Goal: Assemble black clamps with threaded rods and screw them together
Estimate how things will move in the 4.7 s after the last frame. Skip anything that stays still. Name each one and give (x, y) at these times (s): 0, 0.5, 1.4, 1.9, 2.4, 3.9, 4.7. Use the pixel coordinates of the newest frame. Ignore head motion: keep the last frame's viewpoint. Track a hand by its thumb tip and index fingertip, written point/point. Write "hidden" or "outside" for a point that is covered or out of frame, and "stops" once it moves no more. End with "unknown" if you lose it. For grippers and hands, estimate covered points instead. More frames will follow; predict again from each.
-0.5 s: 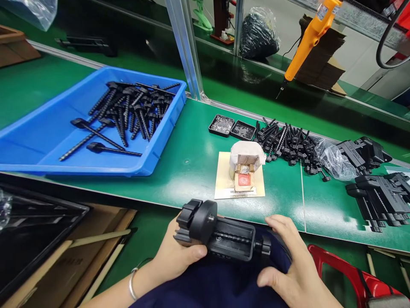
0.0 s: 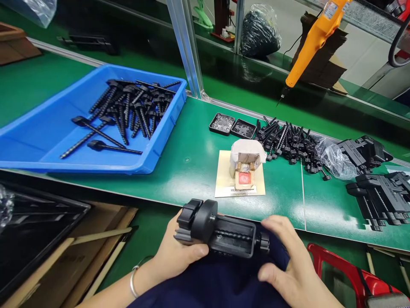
black clamp with threaded rod: (217, 230) (221, 243) (231, 272) (216, 216) (279, 168) (259, 164) (258, 156)
right hand: (263, 256)/(261, 233) (277, 279)/(270, 238) (276, 303)/(273, 287) (254, 245)/(246, 226) (244, 189)/(285, 129) (214, 117)/(219, 122) (276, 145)/(257, 137)

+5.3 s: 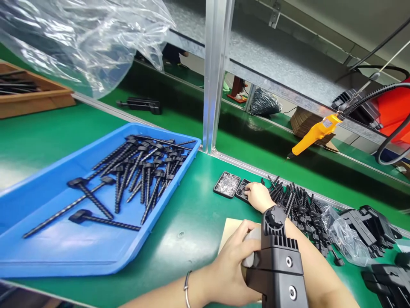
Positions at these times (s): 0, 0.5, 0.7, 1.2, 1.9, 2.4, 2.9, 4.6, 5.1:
black clamp with threaded rod: (280, 264) (280, 263) (281, 261) (282, 261) (281, 274) (282, 274) (282, 274) (283, 275) (284, 278)
left hand: (266, 284)/(273, 254) (266, 286)/(269, 255) (267, 286)/(268, 256) (271, 288)/(270, 255) (265, 278)/(274, 254) (264, 275)/(274, 254) (267, 277)/(273, 257) (263, 272)/(272, 261) (265, 272)/(273, 263)
right hand: (242, 192)/(246, 192) (244, 196)/(247, 195) (243, 196)/(246, 194) (240, 189)/(245, 190) (293, 272)/(298, 279) (299, 257)/(290, 267) (301, 274)/(289, 272) unknown

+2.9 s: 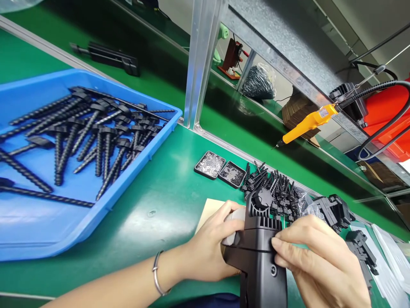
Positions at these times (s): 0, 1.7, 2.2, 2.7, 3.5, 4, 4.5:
black clamp with threaded rod: (261, 252) (261, 253) (262, 255) (261, 251) (246, 230) (240, 229) (328, 255)
orange electric screwdriver: (308, 124) hidden hidden (398, 255) (304, 146) (336, 127) (336, 127)
left hand: (245, 255)/(253, 236) (240, 251)/(251, 240) (243, 251)/(252, 242) (243, 248)/(252, 240) (243, 255)/(246, 218) (231, 242)/(236, 215) (232, 245)/(237, 221)

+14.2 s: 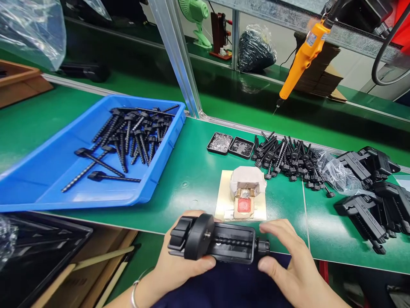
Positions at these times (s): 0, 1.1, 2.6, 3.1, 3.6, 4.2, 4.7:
black clamp with threaded rod: (215, 240) (210, 250) (213, 241) (261, 200) (253, 197) (266, 186) (263, 190)
left hand: (214, 256)/(209, 222) (214, 263)/(211, 228) (204, 307)/(228, 237) (233, 216)/(228, 168) (259, 208)/(260, 181) (263, 201)/(262, 191) unknown

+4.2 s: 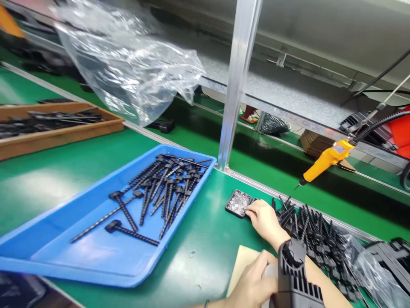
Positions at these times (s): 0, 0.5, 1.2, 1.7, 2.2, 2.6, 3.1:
black clamp with threaded rod: (296, 282) (298, 295) outside outside outside outside outside
right hand: (249, 209)/(247, 212) (236, 200)/(238, 206) outside (340, 297)/(327, 299) (256, 213)/(259, 211) (254, 207)/(257, 209) (338, 281)/(336, 294)

